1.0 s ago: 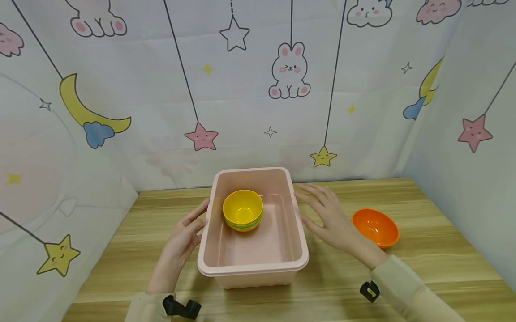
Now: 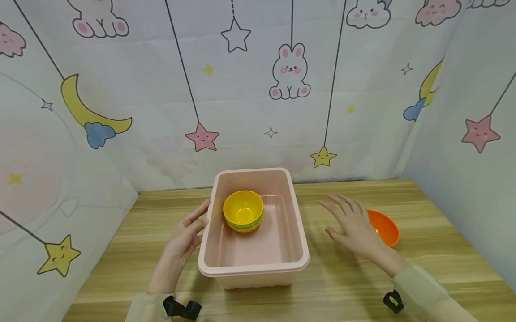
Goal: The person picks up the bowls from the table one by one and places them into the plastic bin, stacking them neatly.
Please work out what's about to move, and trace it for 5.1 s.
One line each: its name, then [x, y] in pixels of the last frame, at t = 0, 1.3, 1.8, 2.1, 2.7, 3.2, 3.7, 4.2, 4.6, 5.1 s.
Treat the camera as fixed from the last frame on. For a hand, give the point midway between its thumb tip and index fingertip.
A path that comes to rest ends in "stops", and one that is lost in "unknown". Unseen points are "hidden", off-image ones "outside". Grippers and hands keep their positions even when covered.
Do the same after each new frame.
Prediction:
orange plastic bowl: [377, 228] [377, 228] [377, 228] [377, 228] [375, 228] [375, 228] [374, 227] [372, 227] [370, 224] [362, 219]
right hand: [317, 214] [343, 218] [347, 220] [348, 221] [348, 222] [348, 221] [348, 220] [346, 220] [345, 216] [337, 212]

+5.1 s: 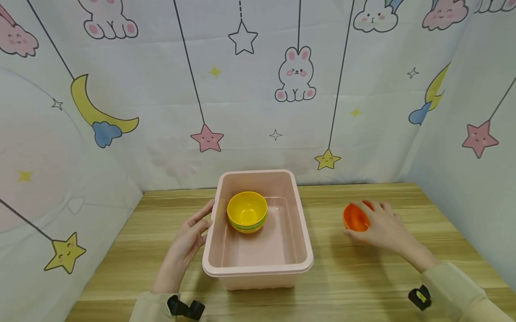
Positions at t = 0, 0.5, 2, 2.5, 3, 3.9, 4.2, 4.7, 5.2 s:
orange plastic bowl: [367, 222] [357, 217] [334, 204] [323, 196] [313, 192] [293, 186] [284, 184] [271, 180] [261, 182]
right hand: [341, 215] [332, 212] [310, 201] [300, 192] [290, 189] [271, 183] [263, 180] [251, 176] [241, 177]

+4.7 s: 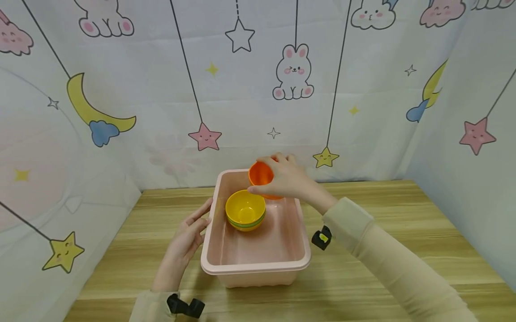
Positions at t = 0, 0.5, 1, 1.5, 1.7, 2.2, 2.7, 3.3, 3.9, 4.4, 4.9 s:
orange plastic bowl: [268, 179] [258, 181] [250, 182] [247, 187] [246, 190] [245, 196] [244, 200] [244, 203] stops
right hand: [249, 175] [239, 175] [232, 178] [229, 183] [227, 186] [226, 191] [225, 195] [225, 199] [225, 202] stops

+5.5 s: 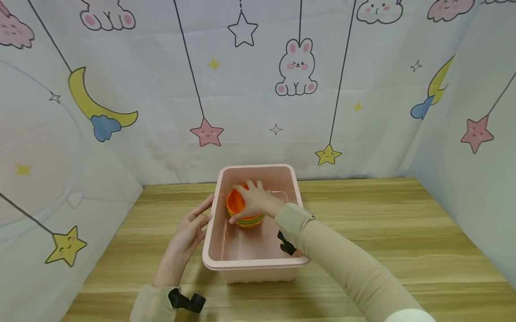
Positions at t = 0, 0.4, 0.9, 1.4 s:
right hand: [227, 202] [236, 199] [239, 191] [246, 190]

